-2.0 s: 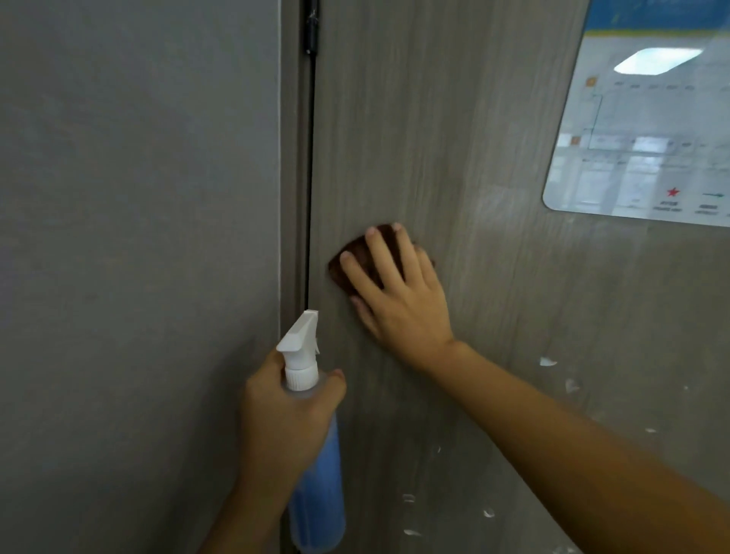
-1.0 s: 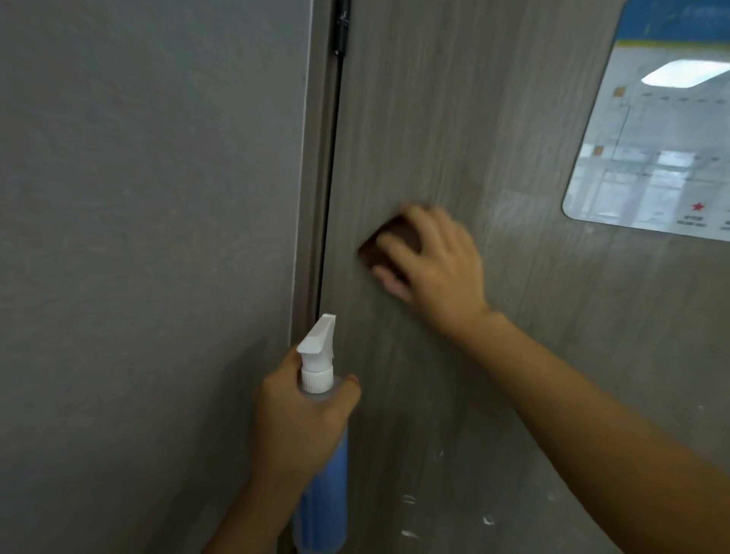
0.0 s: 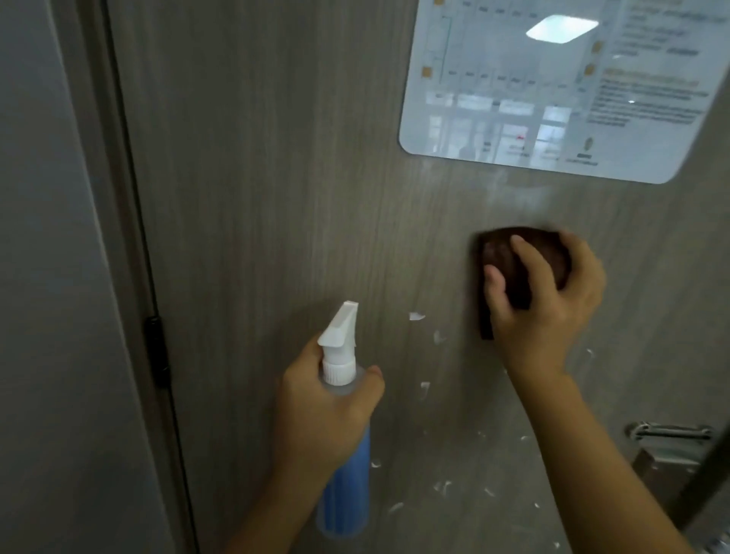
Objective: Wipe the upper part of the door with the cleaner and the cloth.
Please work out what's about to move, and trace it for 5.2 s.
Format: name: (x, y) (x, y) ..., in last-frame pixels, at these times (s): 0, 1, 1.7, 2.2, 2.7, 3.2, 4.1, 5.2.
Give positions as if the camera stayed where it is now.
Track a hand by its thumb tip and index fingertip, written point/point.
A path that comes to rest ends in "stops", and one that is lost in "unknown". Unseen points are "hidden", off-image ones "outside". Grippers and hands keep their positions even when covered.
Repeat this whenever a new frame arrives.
spray bottle of blue cleaner: (343, 434) (432, 478) (368, 472) (343, 451) (348, 452) (380, 452) (607, 491) (548, 490)
dark brown cloth: (521, 272) (531, 277) (427, 325) (427, 315) (463, 315) (518, 262) (696, 326) (603, 358)
left hand: (376, 371)/(354, 372) (453, 422)/(438, 414) (391, 406)/(374, 403) (370, 391)/(350, 379) (377, 393)/(356, 384) (409, 392)/(387, 389) (649, 440)/(609, 418) (568, 427)/(537, 432)
right hand: (500, 261)/(522, 242) (506, 271)/(526, 247) (412, 337)/(418, 309) (403, 323)/(420, 293) (434, 312)/(465, 286) (500, 264)/(520, 230) (677, 332)/(692, 296) (574, 356)/(612, 330)

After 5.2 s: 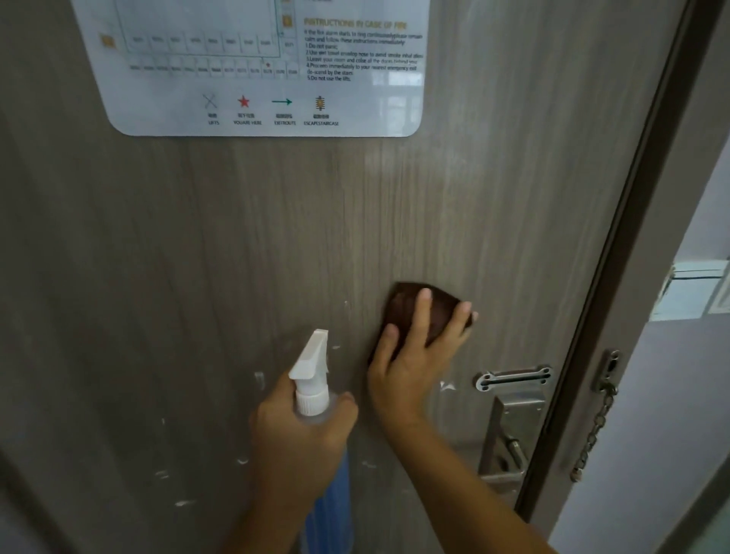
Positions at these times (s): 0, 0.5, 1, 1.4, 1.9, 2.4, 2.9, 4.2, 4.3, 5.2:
spray bottle of blue cleaner: (323, 463) (279, 453) (268, 445) (301, 435) (367, 431) (426, 421) (461, 419) (383, 440) (375, 443) (236, 478)
dark brown cloth: (420, 319) (455, 317) (350, 321) (522, 310) (449, 316) (544, 299) (546, 256) (494, 273) (463, 308) (368, 351)
left hand: (349, 396)/(327, 406) (307, 393)/(287, 400) (295, 386)/(278, 386) (326, 375)/(306, 382) (390, 368)/(371, 373) (447, 362)/(428, 361) (481, 361)/(466, 347) (403, 377)/(388, 376) (396, 379)/(381, 377) (262, 406)/(245, 408)
right hand: (396, 321)/(425, 289) (434, 321)/(464, 289) (352, 338)/(337, 306) (505, 309)/(539, 283) (446, 333)/(440, 301) (522, 309)/(546, 271) (523, 265)/(542, 227) (467, 280)/(489, 245) (441, 315)/(459, 282) (345, 363)/(351, 329)

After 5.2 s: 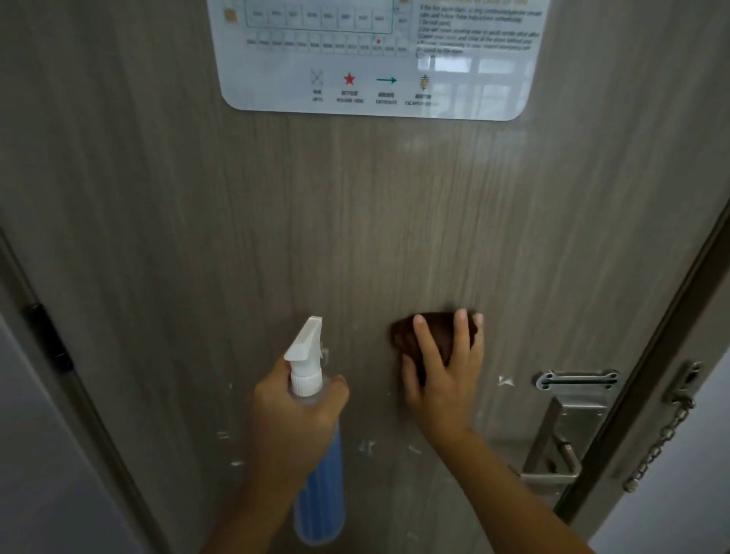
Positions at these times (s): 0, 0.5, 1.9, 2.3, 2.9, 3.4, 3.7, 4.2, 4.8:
spray bottle of blue cleaner: (315, 444) (273, 446) (225, 455) (183, 456) (96, 478) (83, 470) (72, 471) (50, 490) (192, 491)
dark brown cloth: (433, 338) (381, 313) (403, 287) (280, 258) (247, 292) (207, 336) (187, 303) (213, 346) (331, 443)
left hand: (340, 380)/(321, 380) (296, 383)/(276, 395) (258, 392)/(233, 403) (206, 394)/(188, 403) (124, 404)/(102, 417) (109, 399)/(95, 400) (99, 402)/(75, 416) (88, 412)/(63, 432) (235, 426)/(218, 427)
right hand: (408, 348)/(418, 315) (361, 325)/(367, 292) (384, 286)/(402, 253) (257, 267)/(263, 233) (232, 301)/(232, 269) (201, 351)/(180, 321) (178, 315)/(163, 286) (208, 355)/(200, 323) (338, 425)/(364, 389)

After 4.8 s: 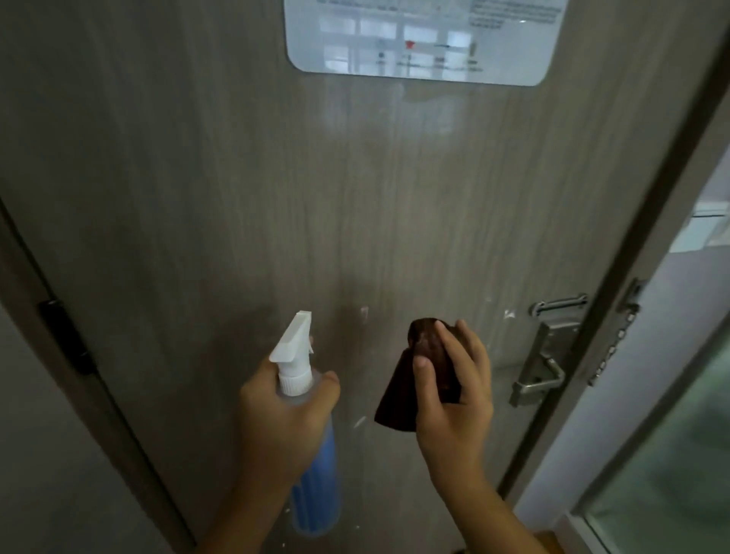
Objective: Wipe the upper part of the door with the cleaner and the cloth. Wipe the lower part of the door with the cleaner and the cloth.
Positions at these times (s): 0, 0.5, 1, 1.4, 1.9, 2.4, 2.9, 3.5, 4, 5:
spray bottle of blue cleaner: (308, 440) (446, 436) (544, 432) (517, 413) (476, 437) (449, 431) (459, 428) (462, 412) (458, 417) (447, 417)
dark brown cloth: (420, 375) (543, 385) (617, 394) (606, 395) (549, 409) (537, 398) (574, 368) (585, 360) (524, 304) (500, 331)
left hand: (330, 378)/(312, 383) (457, 380)/(441, 390) (537, 379)/(530, 394) (532, 372)/(508, 377) (500, 401)/(477, 393) (477, 402)/(454, 392) (495, 400)/(477, 397) (501, 388)/(484, 383) (499, 390)/(479, 386) (490, 391)/(467, 385)
right hand: (422, 360)/(440, 326) (541, 370)/(557, 338) (610, 383)/(620, 348) (598, 385)/(610, 352) (538, 405)/(545, 378) (535, 392)/(543, 371) (576, 362)/(593, 342) (591, 354)/(607, 334) (516, 306)/(527, 279) (489, 341)/(486, 315)

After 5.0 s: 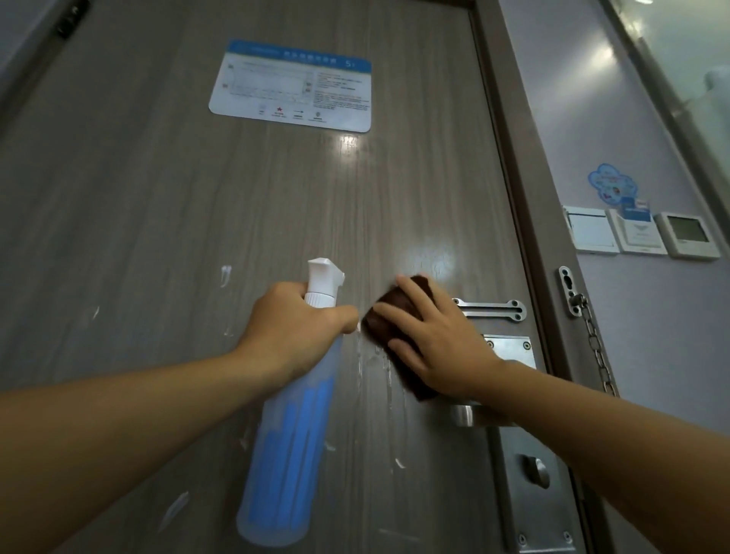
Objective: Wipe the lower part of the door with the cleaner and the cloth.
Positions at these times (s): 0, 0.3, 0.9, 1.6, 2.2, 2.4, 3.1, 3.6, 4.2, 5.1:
spray bottle of blue cleaner: (299, 400) (292, 399) (283, 418) (274, 425) (261, 413) (257, 409) (265, 398) (232, 409) (183, 422) (205, 442)
dark brown cloth: (405, 329) (422, 270) (417, 319) (410, 325) (395, 329) (417, 313) (407, 330) (395, 268) (397, 279) (359, 341)
left hand: (353, 322)/(326, 325) (347, 321)/(320, 326) (337, 335)/(307, 340) (327, 335)/(296, 341) (317, 325)/(284, 337) (317, 324)/(285, 332) (324, 318)/(293, 323) (305, 330)/(268, 331) (260, 339)/(221, 341) (277, 359)/(249, 359)
right hand: (393, 341)/(382, 307) (407, 263)/(407, 239) (411, 329)/(389, 291) (402, 337)/(389, 295) (385, 345)/(371, 302) (405, 319)/(396, 281) (400, 348)/(382, 299) (374, 263)/(385, 231) (380, 273)/(388, 244) (352, 350)/(339, 308)

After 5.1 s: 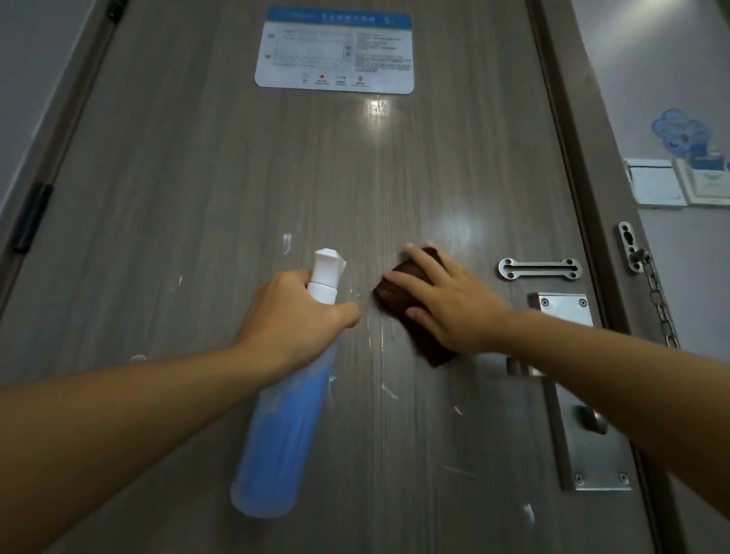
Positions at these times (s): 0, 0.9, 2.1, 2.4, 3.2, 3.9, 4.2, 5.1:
spray bottle of blue cleaner: (295, 384) (267, 390) (217, 353) (214, 344) (183, 345) (209, 346) (220, 339) (206, 348)
dark brown cloth: (415, 300) (457, 267) (392, 257) (396, 255) (304, 269) (316, 232) (333, 293) (341, 243)
left hand: (352, 313)/(324, 314) (321, 315)/(293, 319) (261, 282)/(239, 289) (260, 277)/(235, 283) (235, 269)/(212, 267) (262, 270)/(235, 269) (276, 269)/(248, 266) (264, 282)/(236, 275)
right hand: (409, 309)/(394, 270) (443, 264)/(446, 233) (371, 244)/(386, 219) (372, 245)/(387, 220) (284, 282)/(275, 253) (289, 247)/(294, 207) (320, 312)/(312, 271) (311, 258)/(318, 216)

